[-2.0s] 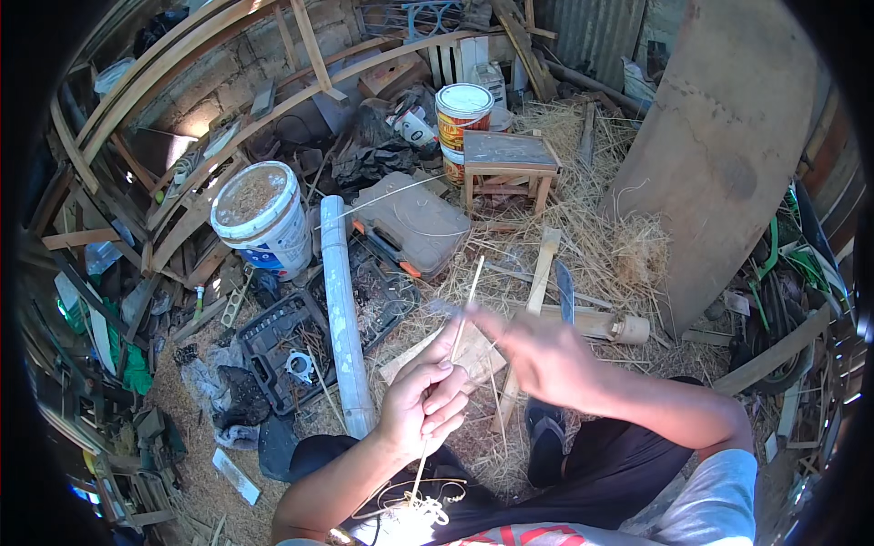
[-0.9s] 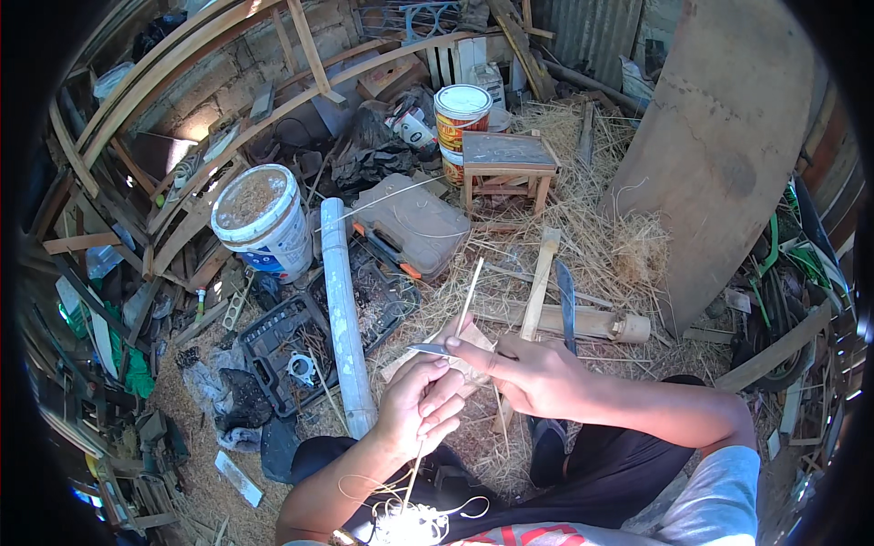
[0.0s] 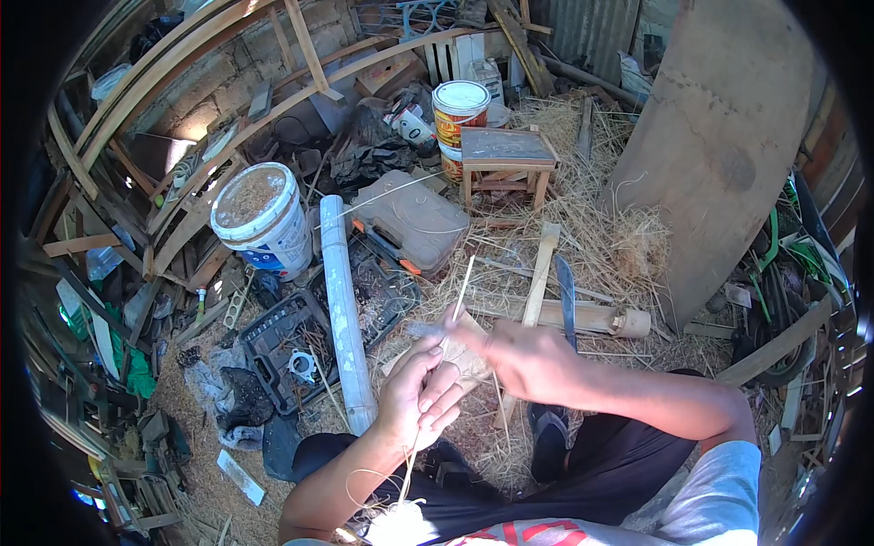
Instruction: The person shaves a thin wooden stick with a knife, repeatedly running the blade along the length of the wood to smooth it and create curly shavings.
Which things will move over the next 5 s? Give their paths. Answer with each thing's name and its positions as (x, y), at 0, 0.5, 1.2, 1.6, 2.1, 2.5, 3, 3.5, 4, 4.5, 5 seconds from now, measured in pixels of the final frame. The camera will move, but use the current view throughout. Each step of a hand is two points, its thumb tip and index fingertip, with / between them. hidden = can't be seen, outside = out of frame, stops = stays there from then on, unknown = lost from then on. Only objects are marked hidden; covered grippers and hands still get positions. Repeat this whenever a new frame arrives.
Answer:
small carving knife: (451, 334) (457, 310) (447, 328) (462, 287) (443, 331) (465, 283) (442, 350) (443, 339) (449, 326) stops
right hand: (493, 353)/(455, 321) (498, 337)/(460, 300) (491, 339)/(455, 304) (505, 306)/(471, 272) (489, 346)/(450, 316) (496, 313)/(469, 272) (496, 354)/(445, 333) (493, 347)/(447, 328) (494, 348)/(455, 312) (493, 344)/(448, 328) (493, 338)/(451, 309)

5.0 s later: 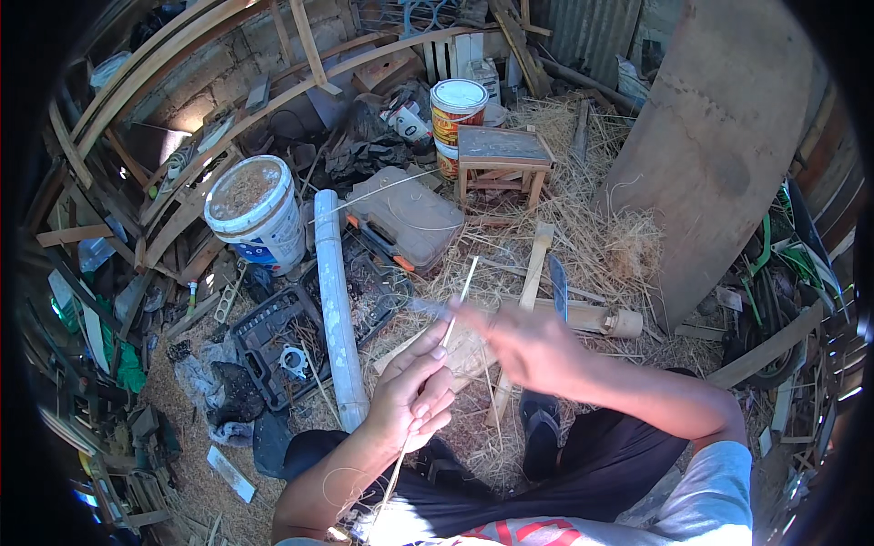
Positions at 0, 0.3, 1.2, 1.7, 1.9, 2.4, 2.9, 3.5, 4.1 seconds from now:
small carving knife: (453, 314) (447, 325) (444, 325) (459, 315) (443, 336) (466, 291) (495, 241) (459, 296) (459, 318)
right hand: (494, 333)/(454, 302) (495, 336)/(454, 304) (501, 340)/(457, 310) (501, 342)/(459, 312) (496, 351)/(453, 322) (507, 339)/(461, 308) (524, 276)/(504, 228) (507, 316)/(477, 268) (500, 336)/(463, 306)

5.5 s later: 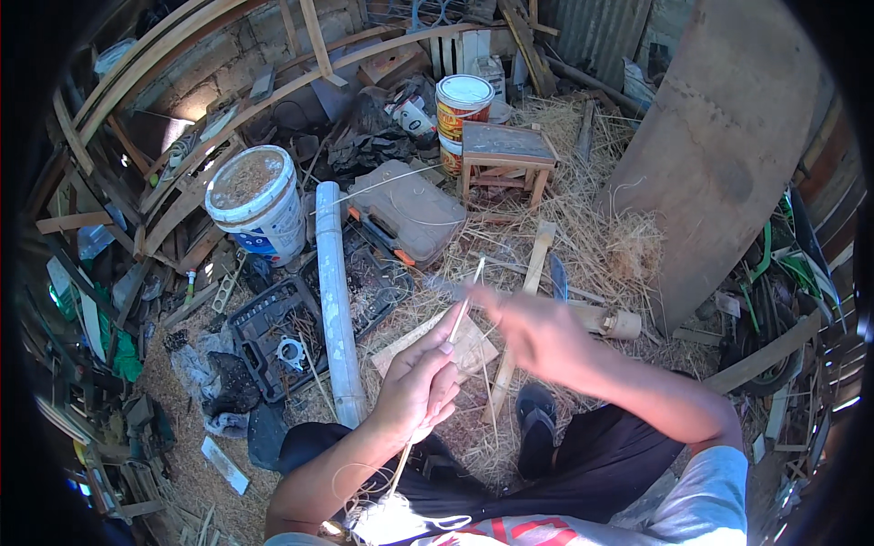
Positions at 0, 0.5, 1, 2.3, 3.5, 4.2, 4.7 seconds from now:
thin wooden stick: (437, 375) (434, 376) (429, 376) (386, 246) (323, 201) (350, 181) (350, 176)
small carving knife: (467, 293) (450, 340) (460, 305) (445, 243) (355, 202) (347, 268) (351, 250)
left hand: (448, 344)/(457, 306) (439, 344)/(456, 309) (438, 346)/(454, 309) (380, 204)/(396, 194) (342, 289)/(351, 261) (338, 295)/(350, 249) (339, 295)/(350, 244)
right hand: (512, 320)/(475, 286) (500, 342)/(461, 316) (513, 321)/(473, 294) (432, 257)/(424, 268) (356, 216)/(352, 196) (386, 277)/(341, 257) (400, 260)/(352, 241)

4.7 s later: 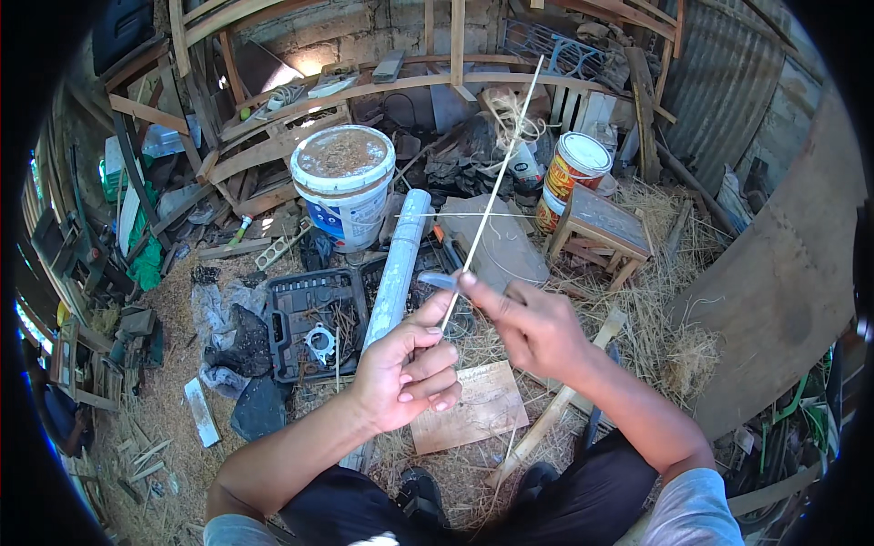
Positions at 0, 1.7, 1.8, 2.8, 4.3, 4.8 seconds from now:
thin wooden stick: (490, 205) (508, 232) (508, 232) (511, 248) (459, 272) (461, 268)
small carving knife: (459, 284) (501, 249) (507, 245) (525, 221) (442, 307) (448, 297)
left hand: (435, 331)/(459, 277) (441, 342)/(466, 293) (442, 343)/(467, 295) (437, 353)/(464, 310) (415, 347)/(448, 298) (418, 350)/(450, 291)
right hand: (503, 313)/(468, 277) (532, 278)/(513, 232) (534, 273)/(518, 226) (535, 261)/(526, 216) (480, 347)/(441, 313) (494, 325)/(457, 287)

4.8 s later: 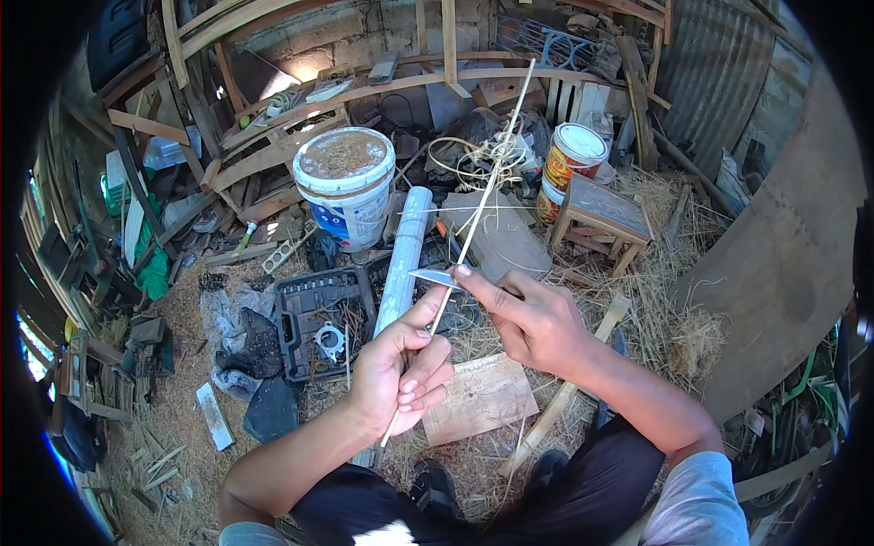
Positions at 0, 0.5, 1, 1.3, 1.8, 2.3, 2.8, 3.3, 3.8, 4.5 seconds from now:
thin wooden stick: (463, 253) (477, 265) (488, 279) (474, 290) (457, 282) (471, 286) (476, 286) (468, 283) (482, 286) (487, 300)
small carving knife: (452, 281) (494, 235) (518, 213) (507, 231) (469, 264) (485, 243) (575, 203) (474, 264) (538, 210) (553, 204)
left hand: (425, 331)/(453, 276) (441, 344)/(466, 285) (449, 351)/(474, 296) (449, 343)/(475, 292) (435, 331)/(458, 287) (445, 341)/(461, 296) (448, 349)/(468, 308) (443, 332)/(462, 289) (447, 352)/(466, 306) (453, 358)/(474, 312)
right hand: (497, 307)/(459, 270) (531, 272)/(505, 225) (543, 249)/(526, 207) (531, 266)/(514, 224) (504, 303)/(470, 265) (519, 281)/(489, 244) (579, 222)/(580, 188) (503, 306)/(476, 261) (545, 258)/(526, 208) (560, 245)/(544, 200)

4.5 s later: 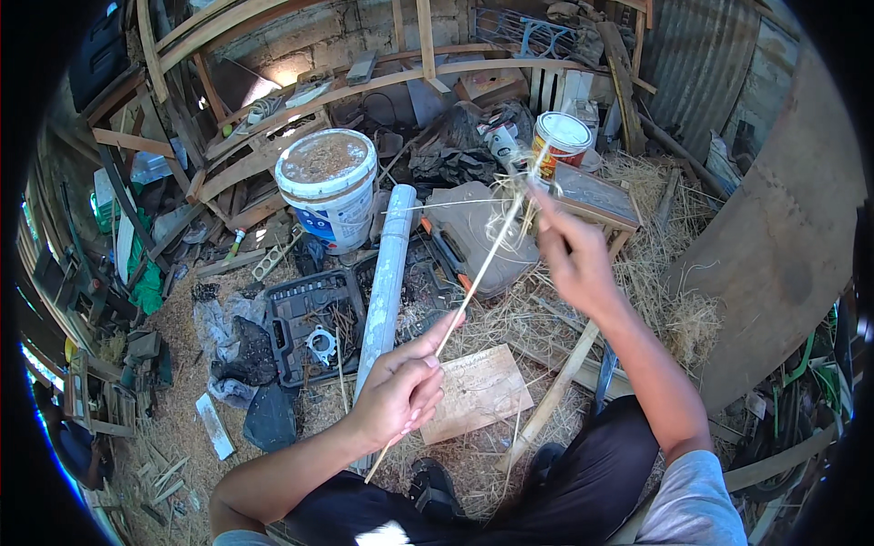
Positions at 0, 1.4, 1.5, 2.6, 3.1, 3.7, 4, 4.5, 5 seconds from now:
thin wooden stick: (467, 299) (439, 295) (436, 292) (423, 321) (425, 326) (418, 327) (419, 332) (417, 329) (430, 338)
small carving knife: (533, 195) (446, 277) (427, 316) (414, 320) (425, 296) (426, 306) (432, 284) (424, 290) (449, 258)
left hand: (434, 359)/(455, 311) (415, 338)/(434, 294) (413, 339)/(433, 293) (411, 329)/(428, 289) (419, 335)/(438, 297) (410, 334)/(429, 295) (412, 330)/(431, 292) (411, 325)/(433, 291) (420, 319)/(439, 301)
right hand: (543, 238)/(522, 192) (480, 304)/(447, 264) (474, 317)/(433, 285) (471, 332)/(421, 303) (472, 325)/(423, 301) (471, 334)/(418, 317) (480, 309)/(432, 283) (471, 310)/(440, 262) (496, 289)/(477, 272)

